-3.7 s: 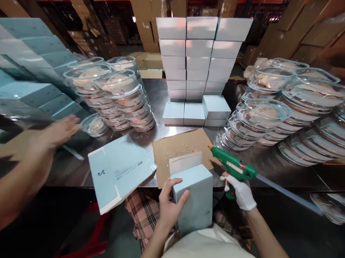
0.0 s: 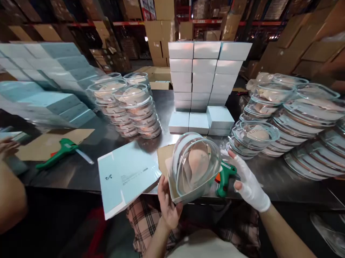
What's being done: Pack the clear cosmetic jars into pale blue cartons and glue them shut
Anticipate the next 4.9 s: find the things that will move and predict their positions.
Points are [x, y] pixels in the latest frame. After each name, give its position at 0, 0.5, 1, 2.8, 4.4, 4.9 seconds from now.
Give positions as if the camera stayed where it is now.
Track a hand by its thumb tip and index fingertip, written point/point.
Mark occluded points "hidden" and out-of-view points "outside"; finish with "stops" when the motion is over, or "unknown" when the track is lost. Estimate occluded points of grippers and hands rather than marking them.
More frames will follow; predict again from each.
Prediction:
green hot glue gun: [226, 172] [226, 172] [226, 172] hidden [217, 168] [217, 168]
pale blue carton: [186, 183] [188, 184] [190, 185] [192, 201] [202, 195] [201, 140]

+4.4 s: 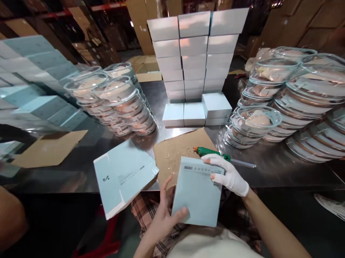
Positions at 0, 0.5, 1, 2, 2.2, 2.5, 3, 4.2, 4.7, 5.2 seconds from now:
pale blue carton: [198, 192] [197, 131] [197, 106] [193, 107] stops
pale blue carton: [125, 174] [125, 174] [125, 174] [125, 174] [125, 174] [125, 174] [125, 169] [191, 213] [193, 201] [202, 203]
right hand: [209, 176]/[204, 156] [255, 184]/[255, 171] [255, 183]/[253, 175] [205, 103]/[209, 99] [203, 105]/[207, 101] [202, 103]/[207, 98] [201, 164]/[194, 153] unknown

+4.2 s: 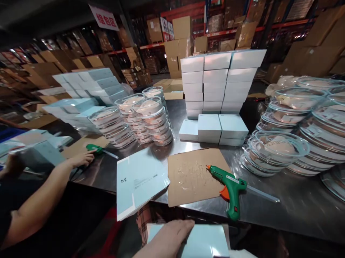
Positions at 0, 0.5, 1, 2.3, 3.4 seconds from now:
green hot glue gun: [229, 182] [229, 182] [229, 182] [224, 234] [233, 179]
pale blue carton: [197, 242] [201, 227] [211, 232] [211, 216] [213, 237]
left hand: [187, 227]/[187, 212] [188, 241]/[186, 222] [192, 249]/[192, 224] [205, 217]/[202, 207] [198, 220]/[188, 202]

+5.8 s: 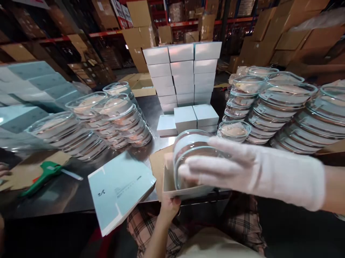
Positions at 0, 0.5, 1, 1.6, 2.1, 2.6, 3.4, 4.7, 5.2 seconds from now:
green hot glue gun: [210, 159] [210, 159] [210, 159] [216, 155] [207, 194] [231, 178] [211, 160] stops
pale blue carton: [181, 183] [180, 184] [179, 185] [185, 205] [195, 202] [190, 203] [195, 209] [164, 120] [165, 120]
right hand: [209, 171]/[190, 177] [207, 192]/[208, 154] [201, 167]/[205, 157] [217, 170]/[220, 169] [204, 205]/[207, 204] [221, 185]/[221, 186] [210, 183]/[195, 175] [251, 181]/[252, 173] [234, 180]/[231, 173]

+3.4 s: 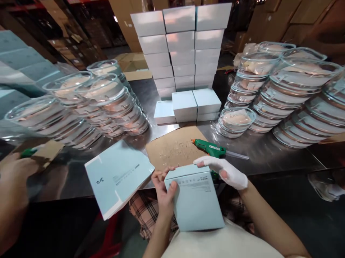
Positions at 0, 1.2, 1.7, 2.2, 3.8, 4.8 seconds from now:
green hot glue gun: [211, 148] [211, 148] [211, 148] [211, 148] [211, 148] [235, 177]
pale blue carton: [195, 199] [162, 106] stops
pale blue carton: [118, 176] [118, 176] [118, 176] [104, 183] [201, 187] [201, 193]
left hand: [174, 181]/[166, 173] [157, 102]/[155, 102] unknown
right hand: [212, 174]/[196, 165] [253, 170]/[254, 161] [235, 169]/[232, 162] [209, 170]/[205, 159] [217, 179]/[214, 172] [219, 181]/[219, 176]

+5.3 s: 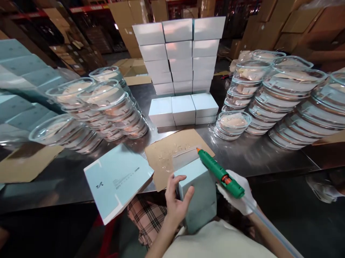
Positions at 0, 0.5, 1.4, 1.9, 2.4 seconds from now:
green hot glue gun: [221, 174] [215, 155] [215, 150] stops
pale blue carton: [197, 195] [194, 196] [186, 196] [181, 174] [173, 179]
left hand: [190, 187]/[184, 179] [182, 191]/[177, 183] [162, 183]/[160, 179] [182, 189]/[174, 161] [175, 184]/[158, 169]
right hand: [218, 182]/[224, 184] [214, 156]/[215, 158] [216, 196]/[207, 170] [212, 183]/[209, 183] [235, 129]/[229, 113]

